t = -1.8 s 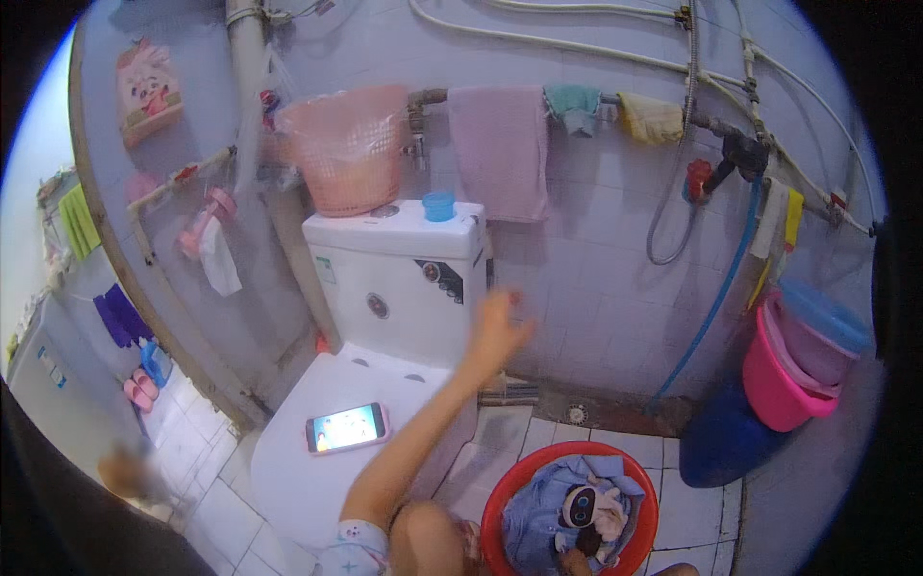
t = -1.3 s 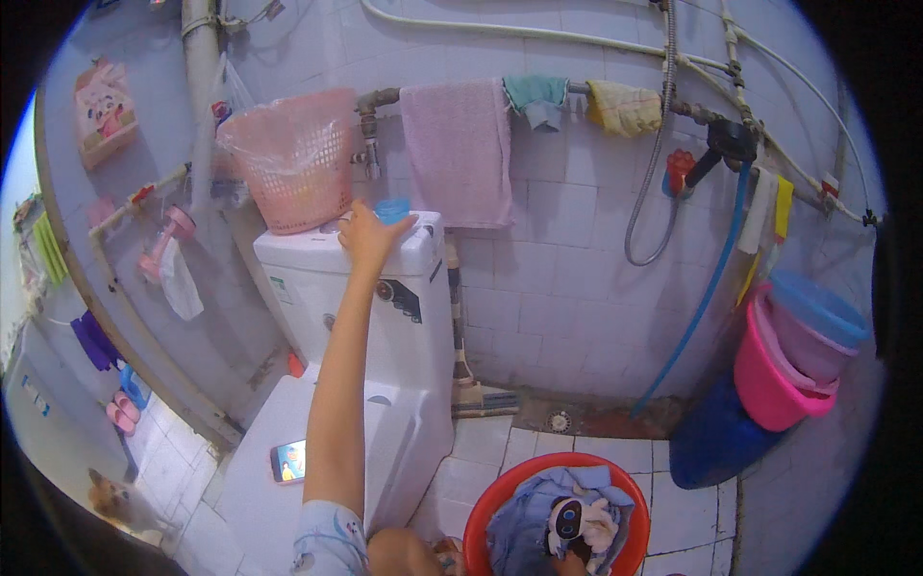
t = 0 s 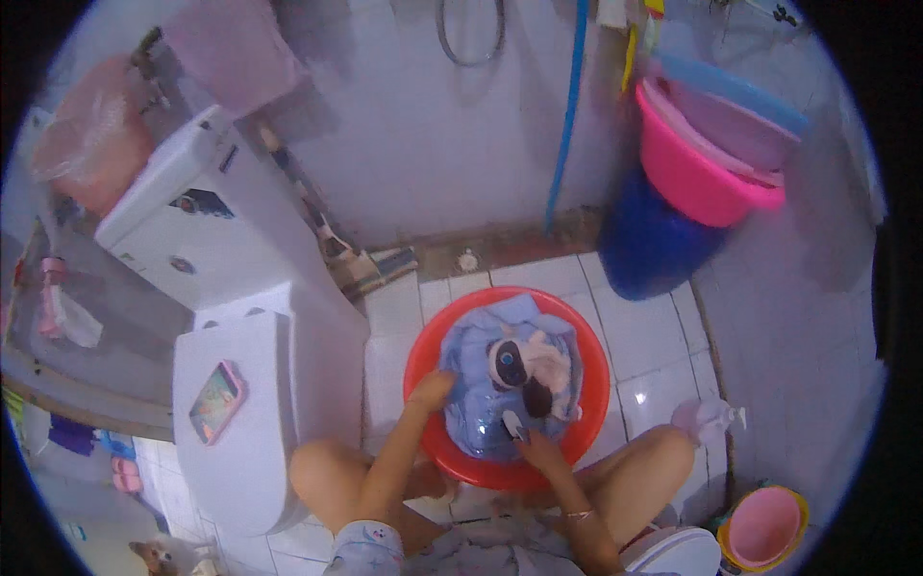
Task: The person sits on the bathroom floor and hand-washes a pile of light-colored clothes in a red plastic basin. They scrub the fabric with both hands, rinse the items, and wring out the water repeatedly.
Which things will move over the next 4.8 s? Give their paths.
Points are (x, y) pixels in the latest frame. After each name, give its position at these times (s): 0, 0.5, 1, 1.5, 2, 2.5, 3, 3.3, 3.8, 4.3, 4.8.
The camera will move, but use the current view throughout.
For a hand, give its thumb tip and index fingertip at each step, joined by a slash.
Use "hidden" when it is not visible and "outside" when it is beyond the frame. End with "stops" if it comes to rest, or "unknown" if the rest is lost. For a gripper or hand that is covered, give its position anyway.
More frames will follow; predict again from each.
small blue plastic cup: (451, 384) hidden hidden hidden (465, 406) (488, 416) (490, 412) (487, 413) (480, 413) (474, 403) (484, 403)
left hand: (447, 401)/(458, 378) (452, 423)/(454, 419) (457, 424)/(459, 422) (449, 428)/(459, 420) (459, 422)/(469, 398) (497, 424)/(478, 402) (502, 420)/(477, 400) (499, 420)/(475, 400) (489, 424)/(471, 399) (474, 418)/(476, 395) (489, 421)/(487, 395)

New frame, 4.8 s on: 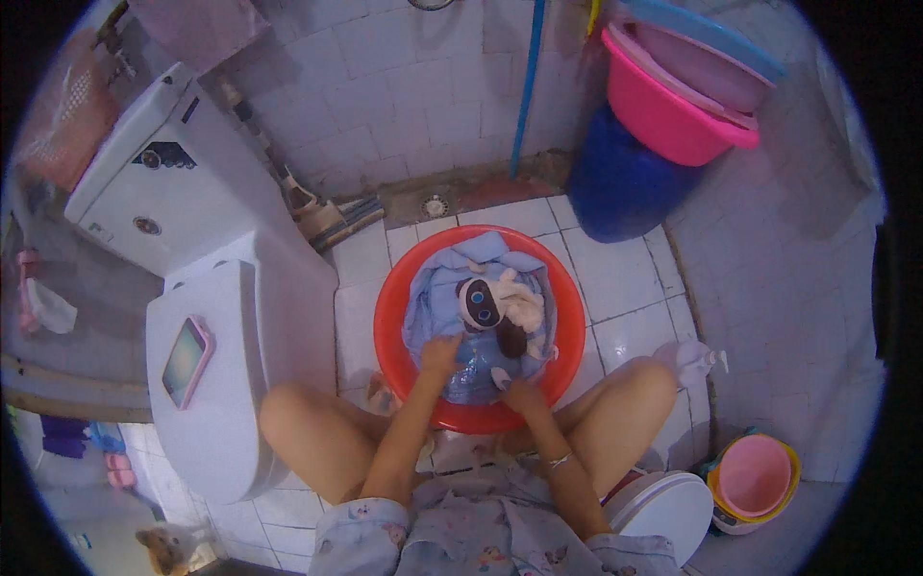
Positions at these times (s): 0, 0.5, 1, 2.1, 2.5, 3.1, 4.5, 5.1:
small blue plastic cup: (454, 346) (454, 344) (445, 342) (462, 360) (453, 363) (453, 356) (423, 352) (435, 346)
left hand: (461, 365)/(458, 338) (459, 357)/(447, 337) (449, 354)/(433, 327) (459, 373)/(456, 342) (452, 372)/(449, 342) (455, 371)/(444, 339) (431, 363)/(414, 346) (435, 363)/(420, 340)
right hand: (497, 395)/(513, 386) (497, 397)/(507, 387) (497, 392)/(507, 379) (461, 378)/(461, 368) (462, 382)/(458, 365) (451, 378)/(452, 363) (456, 394)/(457, 391) (459, 381)/(454, 382)

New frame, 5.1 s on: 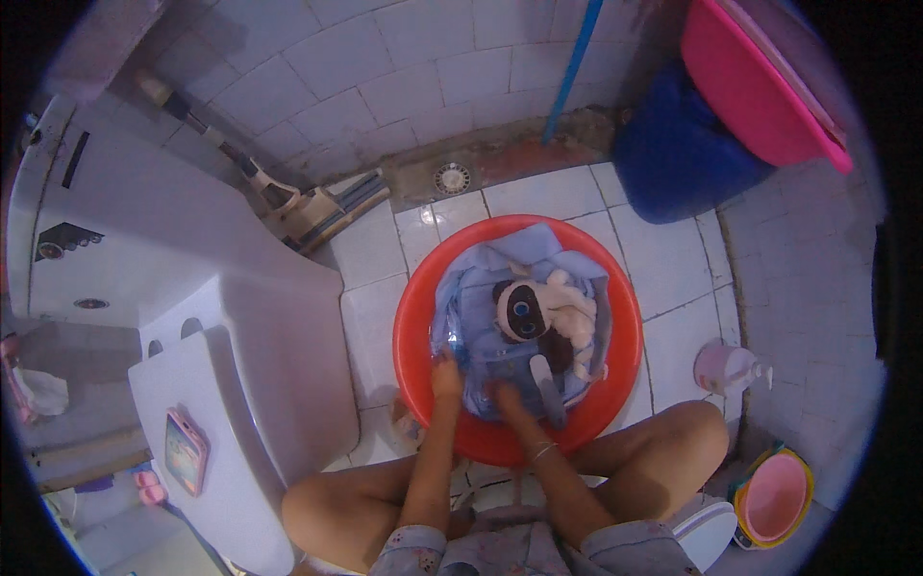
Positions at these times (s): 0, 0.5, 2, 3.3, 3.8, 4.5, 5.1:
small blue plastic cup: (454, 353) (443, 360) (487, 388) (501, 325) (495, 314) (469, 366) (491, 379)
white and grey scrub brush: (545, 383) (545, 383) (519, 387) (564, 352) (558, 358) (547, 361) (543, 361)
left hand: (456, 372)/(436, 348) (451, 375)/(429, 350) (499, 397)/(470, 376) (512, 340)/(486, 318) (496, 335)/(477, 311) (477, 380)/(460, 364) (514, 390)/(489, 365)
right hand: (483, 385)/(478, 384) (481, 372)/(471, 369) (536, 414)/(531, 380) (567, 385)/(574, 352) (562, 389)/(571, 354) (553, 391)/(561, 357) (548, 392)/(555, 361)

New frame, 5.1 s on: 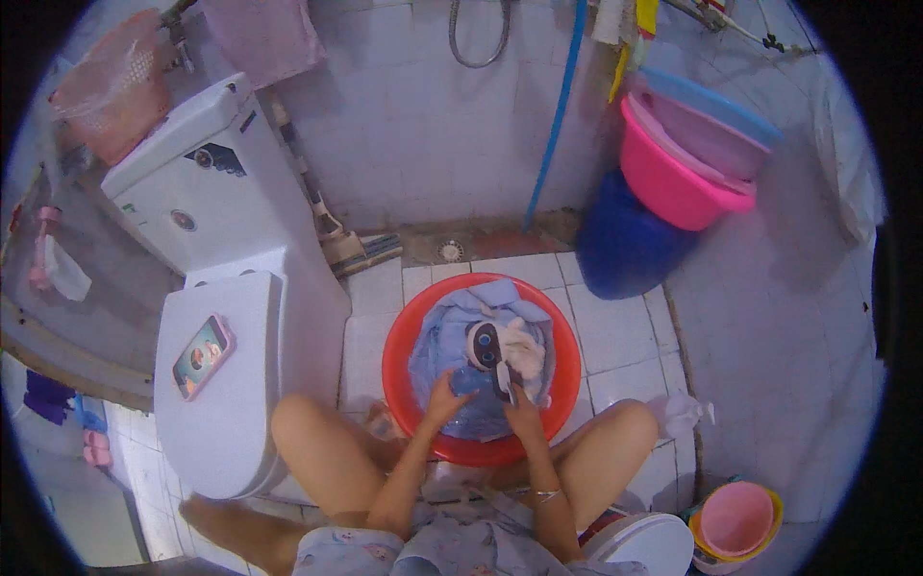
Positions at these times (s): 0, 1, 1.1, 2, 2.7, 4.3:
small blue plastic cup: (461, 382) (184, 88) (183, 87) hidden hidden hidden
white and grey scrub brush: (505, 380) (500, 384) (501, 384) (486, 394) (492, 405) (490, 424)
left hand: (478, 392)/(462, 373) (198, 89)/(177, 106) (197, 89)/(174, 104) (454, 367)/(449, 351) (449, 402)/(455, 383) (451, 395)/(442, 396)
right hand: (506, 405)/(515, 385) (505, 406)/(511, 385) (506, 406)/(511, 385) (495, 418)/(489, 392) (504, 425)/(488, 402) (491, 439)/(497, 417)

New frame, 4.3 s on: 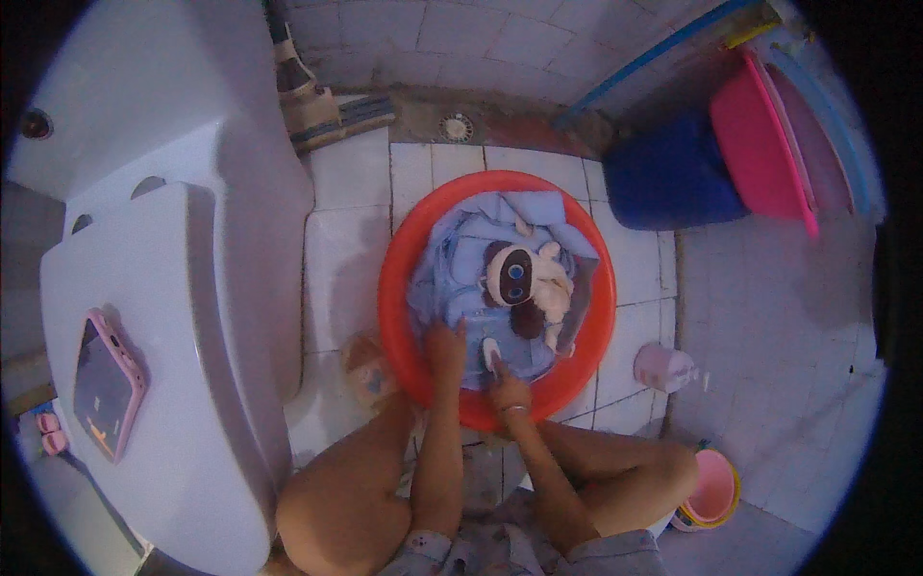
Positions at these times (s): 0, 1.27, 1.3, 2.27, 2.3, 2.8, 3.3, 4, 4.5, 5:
white and grey scrub brush: (493, 359) (478, 333) (470, 336) (469, 308) (465, 311) (480, 321) (496, 342) (473, 354) (474, 349) (473, 370)
left hand: (451, 323)/(437, 323) (445, 330)/(436, 324) (445, 330)/(435, 323) (444, 333)/(437, 320) (443, 334)/(436, 321) (444, 335)/(438, 322) (444, 334)/(436, 322) (442, 334)/(440, 336) (440, 335)/(439, 342) (433, 332)/(430, 341)
right hand: (495, 377)/(501, 350) (476, 357)/(484, 326) (474, 360)/(482, 327) (470, 349)/(470, 309) (468, 350)/(467, 311) (480, 355)/(482, 318) (500, 369)/(503, 336) (467, 375)/(475, 340) (478, 384)/(484, 350) (491, 394)/(500, 365)

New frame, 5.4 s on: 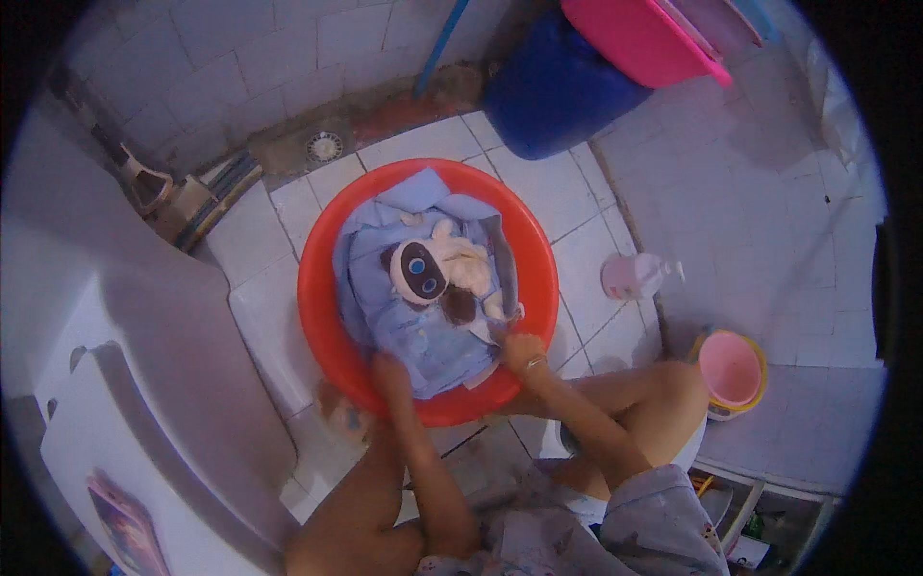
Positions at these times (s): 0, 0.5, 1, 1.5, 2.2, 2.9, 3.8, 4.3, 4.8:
white and grey scrub brush: (499, 334) (470, 359) (463, 332) (428, 352) (429, 370) (412, 345) (430, 375) (423, 342) (436, 367)
left hand: (385, 350)/(386, 353) (385, 347)/(387, 358) (394, 349)/(371, 340) (395, 349)/(375, 345) (397, 350)/(386, 355) (399, 349)/(409, 349) (402, 350)/(406, 354) stops
right hand: (497, 356)/(487, 335) (478, 375)/(476, 350) (465, 361)/(461, 331) (455, 371)/(448, 341) (446, 391)/(442, 364) (431, 376)/(420, 340) (435, 394)/(428, 361) (445, 371)/(441, 344) (442, 385)/(436, 356)

